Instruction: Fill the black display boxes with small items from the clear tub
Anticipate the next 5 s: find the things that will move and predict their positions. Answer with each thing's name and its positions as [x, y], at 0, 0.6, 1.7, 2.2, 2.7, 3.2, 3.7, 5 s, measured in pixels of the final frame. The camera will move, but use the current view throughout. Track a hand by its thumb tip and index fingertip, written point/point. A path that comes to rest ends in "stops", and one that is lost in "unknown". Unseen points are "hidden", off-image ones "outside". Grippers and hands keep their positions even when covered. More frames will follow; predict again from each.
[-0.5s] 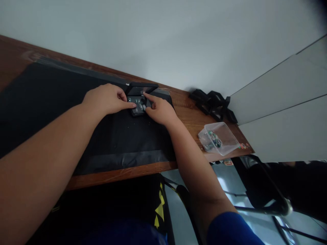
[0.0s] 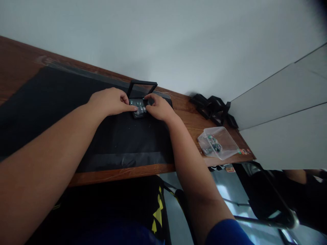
left hand: [138, 108]/[127, 107] [137, 108]/[126, 107] [135, 102]/[132, 100] [136, 103]/[135, 103] stops
right hand: [147, 106]/[143, 100] [144, 103]/[148, 105] [140, 104]/[143, 104] [144, 103]/[145, 104] [148, 106]/[145, 105] [151, 109]/[148, 108] [150, 102]/[144, 99] [145, 107]/[145, 107]

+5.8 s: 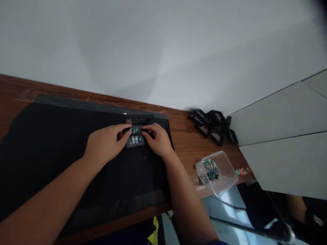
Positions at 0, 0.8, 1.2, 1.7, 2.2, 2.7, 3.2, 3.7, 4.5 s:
left hand: [128, 132]/[129, 127] [132, 135]/[129, 130] [129, 133]/[128, 129] [128, 132]/[128, 126] [128, 131]/[127, 126] [130, 136]/[129, 125] [130, 139]/[127, 126] [129, 136]/[127, 128] [130, 135]/[127, 127]
right hand: [142, 133]/[139, 130] [147, 136]/[143, 129] [147, 136]/[143, 129] [146, 135]/[146, 123] [145, 134]/[142, 127] [145, 133]/[141, 126] [147, 133]/[143, 126] [141, 134]/[141, 126] [141, 132]/[139, 124]

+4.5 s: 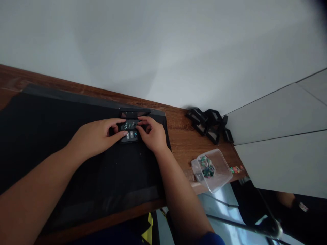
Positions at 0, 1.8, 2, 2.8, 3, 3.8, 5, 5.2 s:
small decorated piece: hidden hidden hidden hidden [203, 160] hidden [142, 134] [142, 134]
left hand: [126, 130]/[124, 123] [123, 133]/[122, 129] [123, 133]/[121, 131] [123, 134]/[120, 129] [123, 134]/[120, 127] [123, 134]/[122, 130] [124, 134]/[122, 132] [125, 135]/[123, 133]

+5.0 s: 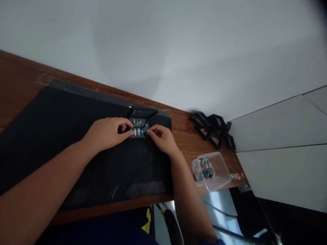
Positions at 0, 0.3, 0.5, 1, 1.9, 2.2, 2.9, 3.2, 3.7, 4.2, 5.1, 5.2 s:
black display box with small decorated pieces: [139, 126] [139, 126] [139, 126] [139, 125] [141, 132] [140, 134] [140, 135] [141, 134] [141, 135] [143, 129] [136, 131] [135, 131]
left hand: [132, 131]/[129, 129] [132, 132]/[130, 130] [133, 130]/[126, 129] [128, 124]/[127, 113] [130, 121]/[130, 117] [130, 121]/[133, 118] [127, 119]/[129, 117] [135, 134]/[131, 120] [137, 140]/[131, 120] [142, 127]/[136, 127] [136, 120]/[133, 122] [136, 120]/[132, 123]
right hand: [146, 131]/[147, 134] [146, 134]/[147, 132] [147, 135]/[146, 132] [144, 134]/[144, 131] [153, 127]/[158, 114] [157, 123]/[151, 117] [142, 144]/[147, 129] [141, 149]/[148, 119] [140, 150]/[145, 124] [141, 146]/[151, 122] [139, 144]/[144, 124] [137, 148]/[143, 123]

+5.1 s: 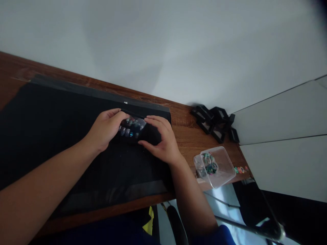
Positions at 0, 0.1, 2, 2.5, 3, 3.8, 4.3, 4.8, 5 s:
black display box with small decorated pieces: [131, 128] [130, 128] hidden [231, 155] stops
empty black display box with clear window: hidden hidden [205, 112] [205, 112] [205, 112] [205, 112] [179, 118] [109, 133] [104, 119]
left hand: [131, 116]/[129, 118] [131, 116]/[127, 120] [120, 114]/[124, 106] [119, 109]/[127, 106] [120, 113]/[127, 110] [123, 116]/[126, 113] [124, 117]/[127, 114] [67, 103]/[130, 116] [59, 111]/[128, 115]

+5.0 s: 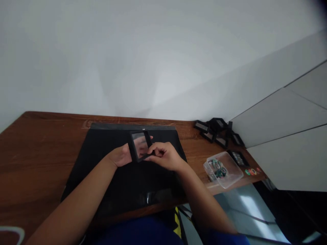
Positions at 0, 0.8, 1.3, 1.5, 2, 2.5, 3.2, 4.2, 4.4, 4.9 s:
empty black display box with clear window: [141, 146] [147, 137] [159, 151] [162, 154] [165, 157] [158, 151] [169, 169] [172, 170] [169, 169] [165, 162]
left hand: [126, 146]/[151, 140] [151, 153]/[146, 133] [157, 168]/[156, 143] [159, 173]/[159, 147] [161, 175]/[162, 148] [153, 162]/[152, 138] [160, 179]/[163, 150] [161, 181]/[165, 151] [161, 178]/[162, 149] [157, 175]/[158, 145]
right hand: [144, 159]/[149, 156] [153, 149]/[149, 130] [164, 131]/[154, 143] [167, 132]/[158, 145] [171, 134]/[160, 148] [174, 136]/[157, 139] [187, 149]/[163, 155] [192, 148]/[168, 156] [198, 151]/[170, 153] [186, 135]/[164, 148]

